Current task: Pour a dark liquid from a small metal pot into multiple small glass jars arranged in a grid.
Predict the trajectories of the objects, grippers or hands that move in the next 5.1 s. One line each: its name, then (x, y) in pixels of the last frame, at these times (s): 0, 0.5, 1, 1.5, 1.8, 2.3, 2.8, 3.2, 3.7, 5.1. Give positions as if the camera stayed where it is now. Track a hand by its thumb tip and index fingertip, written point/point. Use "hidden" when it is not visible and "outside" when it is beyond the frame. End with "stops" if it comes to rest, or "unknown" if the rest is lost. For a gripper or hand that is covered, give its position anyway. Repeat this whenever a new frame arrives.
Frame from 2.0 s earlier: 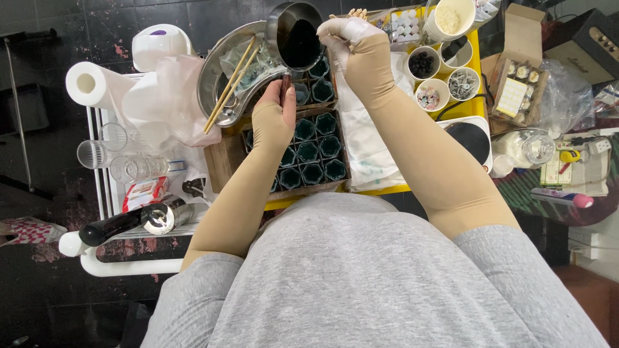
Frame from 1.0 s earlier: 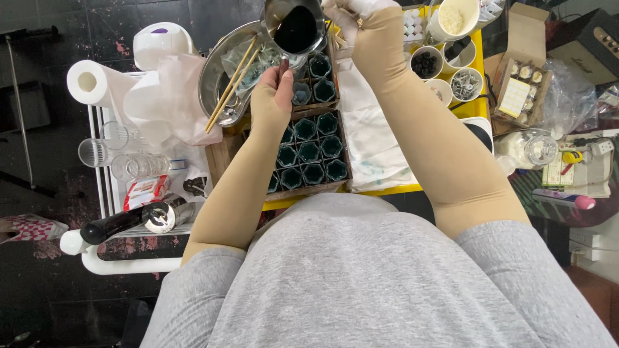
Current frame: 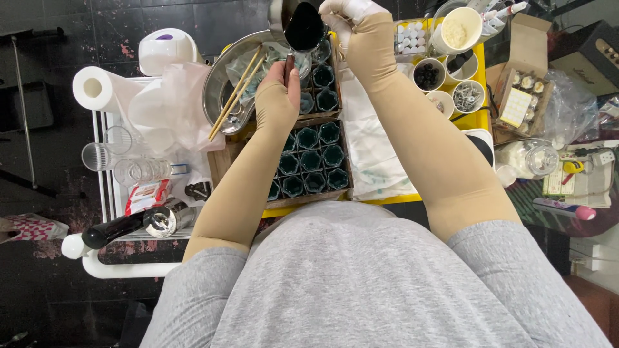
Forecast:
small metal pot with brown handle: (298, 23) (300, 22) (302, 21) (301, 20) (300, 19) (298, 17) (294, 13) (291, 19) (270, 57) (263, 77)
left hand: (295, 70)/(293, 70) (296, 70)/(293, 66) (296, 70)/(293, 68) (296, 70)/(293, 65) (296, 68)/(293, 66) (296, 66)/(295, 66) (290, 56)/(294, 57) (286, 63)/(289, 62) (265, 108)/(271, 107) (266, 130)/(262, 123)
right hand: (325, 14)/(324, 9) (326, 14)/(325, 10) (326, 14)/(326, 10) (326, 15)/(325, 10) (326, 14)/(325, 10) (327, 12)/(327, 9) (328, 12)/(329, 8) (330, 17)/(332, 13) (322, 64)/(322, 56) (287, 86)/(286, 80)

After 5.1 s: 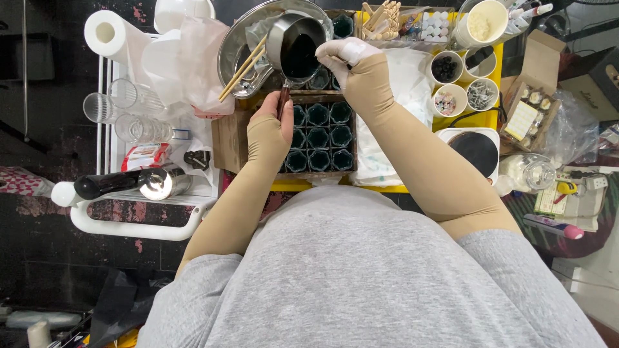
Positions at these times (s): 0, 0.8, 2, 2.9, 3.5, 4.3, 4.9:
small metal pot with brown handle: (296, 47) (300, 47) (303, 43) (293, 41) (279, 44) (269, 47) (276, 47)
thin metal stirring rod: hidden hidden (323, 53) (327, 52) (326, 45) (292, 55) hidden
left hand: (290, 103)/(286, 96) (292, 103)/(287, 93) (293, 100)/(288, 91) (284, 92)/(288, 91) (275, 96)/(277, 95) (269, 100)/(266, 93) (274, 101)/(268, 92)
right hand: (322, 59)/(322, 51) (325, 58)/(324, 50) (329, 52)/(327, 45) (335, 56)/(335, 48) (335, 49)/(335, 41) (298, 53)/(297, 46) (300, 53)/(300, 46)

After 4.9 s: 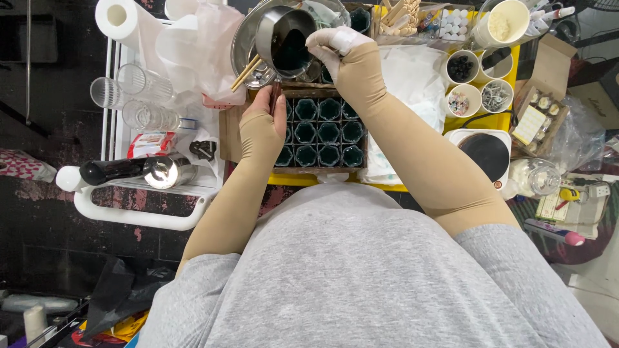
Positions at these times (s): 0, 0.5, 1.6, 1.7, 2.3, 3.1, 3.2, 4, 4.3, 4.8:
right hand: (313, 48)/(312, 41) (314, 48)/(313, 41) (317, 47)/(316, 41) (317, 46)/(317, 40) (318, 45)/(317, 39) (318, 44)/(317, 38) (319, 45)/(317, 38) (319, 44)/(319, 37) (320, 45)/(318, 40) (323, 39)/(323, 33)

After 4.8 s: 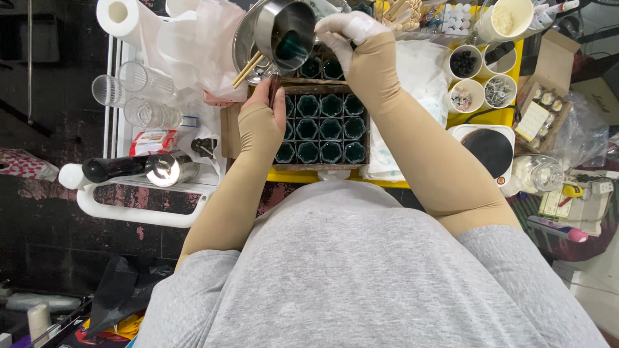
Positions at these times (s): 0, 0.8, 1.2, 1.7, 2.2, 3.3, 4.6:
small metal pot with brown handle: (285, 35) (282, 36) (291, 33) (319, 31) (322, 32) (317, 21) (289, 70)
thin metal stirring rod: (311, 40) (316, 40) (353, 40) (351, 47) (348, 50) (359, 39) (394, 89)
left hand: (281, 89)/(276, 79) (279, 91)/(274, 80) (285, 89)/(281, 78) (305, 90)/(301, 80) (307, 90)/(303, 76) (302, 75)/(300, 66) (282, 120)/(281, 113)
right hand: (322, 36)/(322, 29) (330, 42)/(328, 35) (359, 42)/(361, 36) (360, 47)/(361, 40) (357, 50)/(358, 44) (366, 41)/(369, 35) (390, 87)/(393, 84)

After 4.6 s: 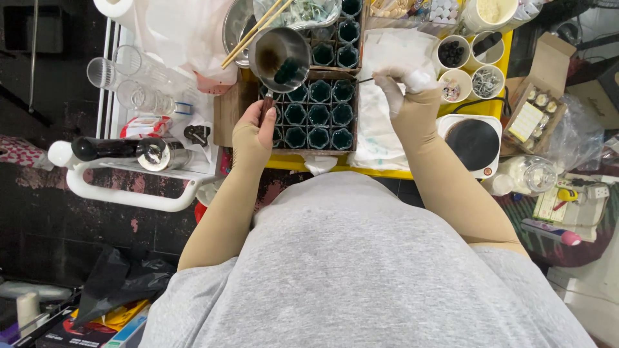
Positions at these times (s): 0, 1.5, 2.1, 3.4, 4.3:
small metal pot with brown handle: (280, 60) (266, 90) (279, 84) (289, 76) (274, 82)
thin metal stirring rod: (381, 77) (299, 91) (299, 95) (306, 91) (309, 87)
left hand: (273, 109)/(272, 103) (271, 137)/(269, 130) (282, 132)/(274, 122) (287, 128)/(281, 116) (277, 130)/(270, 121)
right hand: (377, 76)/(380, 72) (309, 91)/(302, 87) (308, 93)/(302, 90) (315, 91)/(308, 86) (321, 86)/(317, 82)

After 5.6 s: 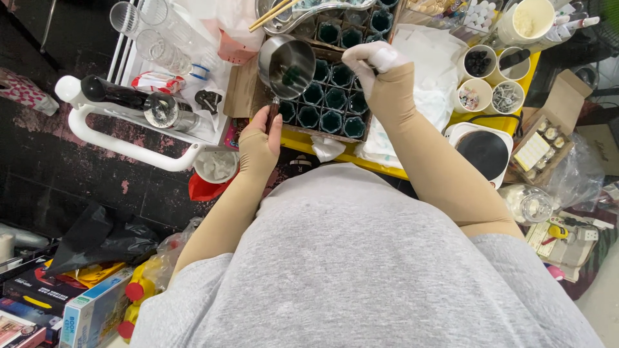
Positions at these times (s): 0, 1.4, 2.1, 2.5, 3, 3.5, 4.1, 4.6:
small metal pot with brown handle: (286, 67) (299, 103) (303, 104) (293, 97) (286, 79) (329, 80) (375, 93) (373, 94)
thin metal stirring rod: (339, 63) (330, 111) (331, 111) (335, 110) (414, 120) (434, 121) (443, 114) (470, 129)
left hand: (279, 117)/(276, 107) (280, 150)/(276, 133) (281, 149)/(279, 130) (280, 142)/(277, 129) (273, 127)/(275, 117) (308, 124)/(310, 115) (341, 132)/(347, 126) (336, 128)/(342, 121)
right hand: (351, 62)/(350, 57) (337, 115)/(337, 112) (338, 115)/(338, 113) (341, 115)/(341, 113) (427, 130)/(429, 133) (464, 142)/(473, 145) (486, 125)/(496, 121) (519, 153)/(529, 151)

